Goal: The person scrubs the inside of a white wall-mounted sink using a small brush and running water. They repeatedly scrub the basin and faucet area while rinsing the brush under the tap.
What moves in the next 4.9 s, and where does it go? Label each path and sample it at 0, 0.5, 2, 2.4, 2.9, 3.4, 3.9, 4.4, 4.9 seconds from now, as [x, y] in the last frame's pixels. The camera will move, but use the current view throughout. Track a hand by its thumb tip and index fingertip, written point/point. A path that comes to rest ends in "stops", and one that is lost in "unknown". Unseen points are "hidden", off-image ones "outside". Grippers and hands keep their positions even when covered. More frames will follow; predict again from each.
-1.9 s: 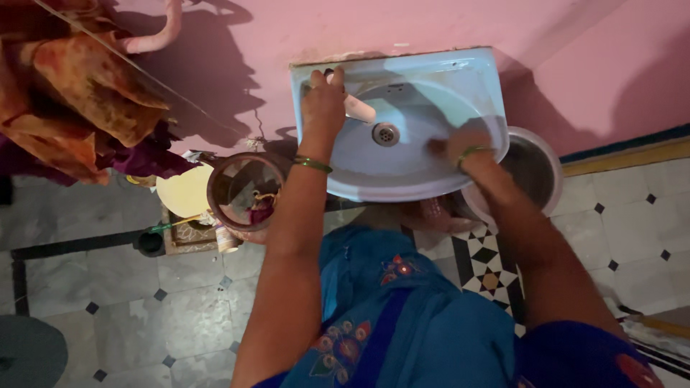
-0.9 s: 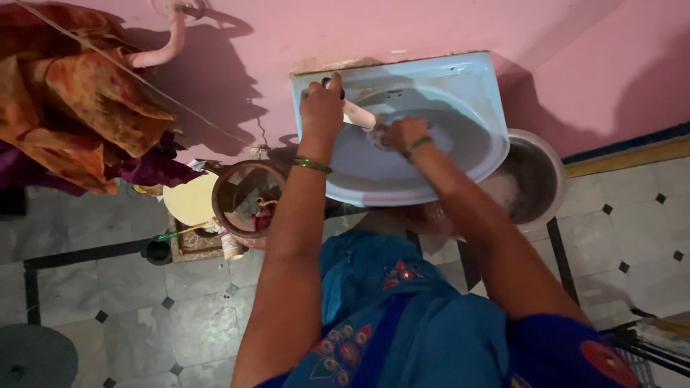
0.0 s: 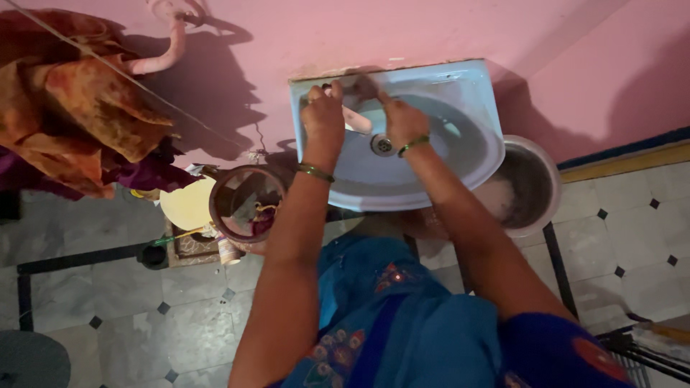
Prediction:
small scrub brush: [374, 94] [481, 104] [446, 99] [361, 91] [468, 95] [381, 103] [490, 122] [445, 195] [444, 193]
right hand: [388, 110]/[380, 95] [488, 116]/[485, 102] [444, 113]/[449, 102] [384, 107]/[370, 88] [478, 106]/[468, 88] [397, 117]/[382, 98] [499, 147]/[496, 121] [445, 212]/[448, 193] [441, 212]/[450, 195]

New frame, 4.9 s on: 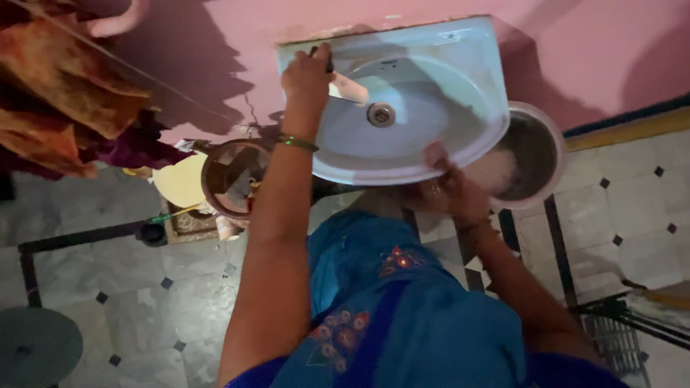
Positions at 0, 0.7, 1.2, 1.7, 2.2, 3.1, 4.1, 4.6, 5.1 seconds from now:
small scrub brush: [443, 164] [336, 108] [354, 145] [419, 127] [391, 107] [454, 121] [370, 132] [440, 104] [404, 141]
right hand: [440, 184]/[450, 166] [343, 120]/[333, 105] [366, 152]/[358, 145] [424, 132]/[418, 128] [411, 111]/[396, 103] [437, 118]/[462, 110] [377, 131]/[379, 132] [431, 102]/[452, 100] [399, 141]/[417, 133]

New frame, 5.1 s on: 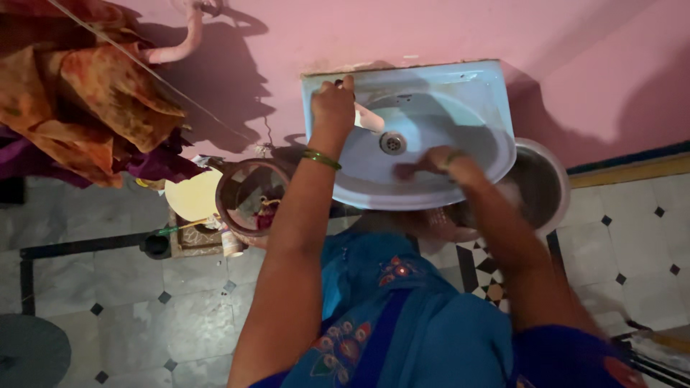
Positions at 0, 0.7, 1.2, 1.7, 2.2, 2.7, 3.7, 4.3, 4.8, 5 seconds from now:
small scrub brush: [414, 168] [374, 141] [397, 143] [400, 141] [416, 161] [363, 146] [377, 92] [427, 92] [428, 72] [498, 69]
right hand: [409, 168]/[426, 161] [382, 146]/[382, 140] [410, 146]/[413, 146] [415, 143]/[416, 140] [418, 160]/[425, 154] [385, 149]/[375, 144] [389, 104]/[384, 91] [431, 105]/[430, 97] [441, 89]/[431, 73] [499, 83]/[498, 74]

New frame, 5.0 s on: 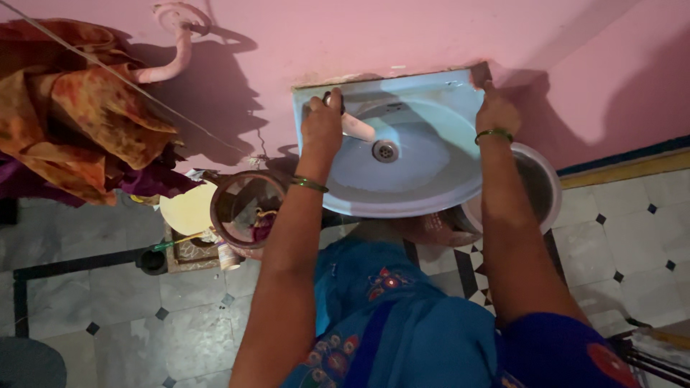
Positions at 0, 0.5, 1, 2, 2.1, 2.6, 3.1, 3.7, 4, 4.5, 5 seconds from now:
small scrub brush: [484, 82] [407, 103] [492, 125] [454, 199] [421, 208] [332, 185] [375, 150] [450, 159] [353, 171] [431, 162] [441, 165]
right hand: [486, 95]/[485, 86] [419, 114]/[413, 103] [499, 138]/[495, 127] [455, 220]/[459, 198] [424, 226]/[422, 201] [340, 193]/[330, 182] [382, 150]/[378, 144] [440, 166]/[460, 152] [367, 171]/[361, 166] [419, 162]/[445, 157] [427, 166]/[442, 160]

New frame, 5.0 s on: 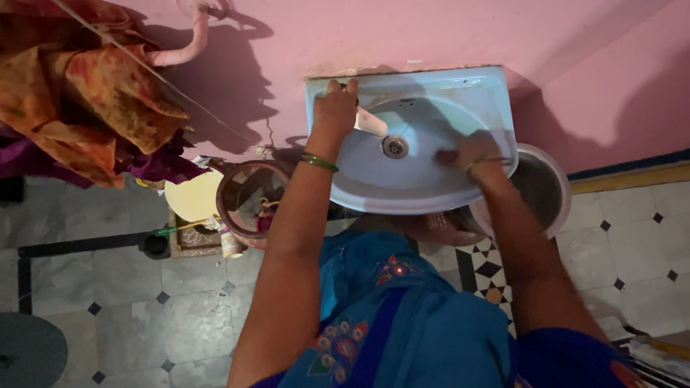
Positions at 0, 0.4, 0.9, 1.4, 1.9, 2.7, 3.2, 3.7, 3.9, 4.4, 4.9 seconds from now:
small scrub brush: [454, 157] [366, 163] [393, 149] [449, 108] [377, 100] [412, 86] [445, 99] [490, 98] [473, 94] [505, 132] [515, 151]
right hand: [440, 158]/[454, 153] [378, 167]/[372, 164] [394, 151]/[396, 153] [461, 114]/[458, 116] [391, 108]/[385, 103] [426, 102]/[416, 88] [448, 113]/[445, 107] [494, 106]/[485, 100] [481, 108]/[477, 102] [511, 148]/[510, 137] [519, 163]/[517, 154]

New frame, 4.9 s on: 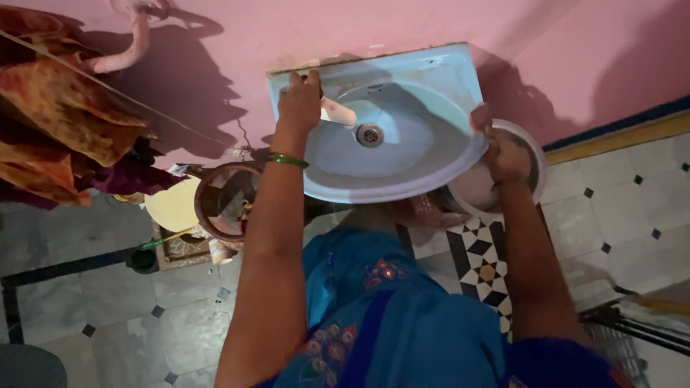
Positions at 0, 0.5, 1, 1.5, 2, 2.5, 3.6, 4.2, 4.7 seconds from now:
small scrub brush: [486, 127] [428, 183] [382, 192] [318, 169] [323, 180] [373, 174] [384, 187] [324, 129] [331, 150]
right hand: [491, 139]/[488, 130] [437, 200]/[434, 182] [395, 206]/[389, 188] [335, 185]/[319, 168] [342, 195]/[331, 179] [376, 173]/[370, 176] [385, 208]/[389, 186] [331, 138]/[325, 129] [339, 155]/[330, 152]

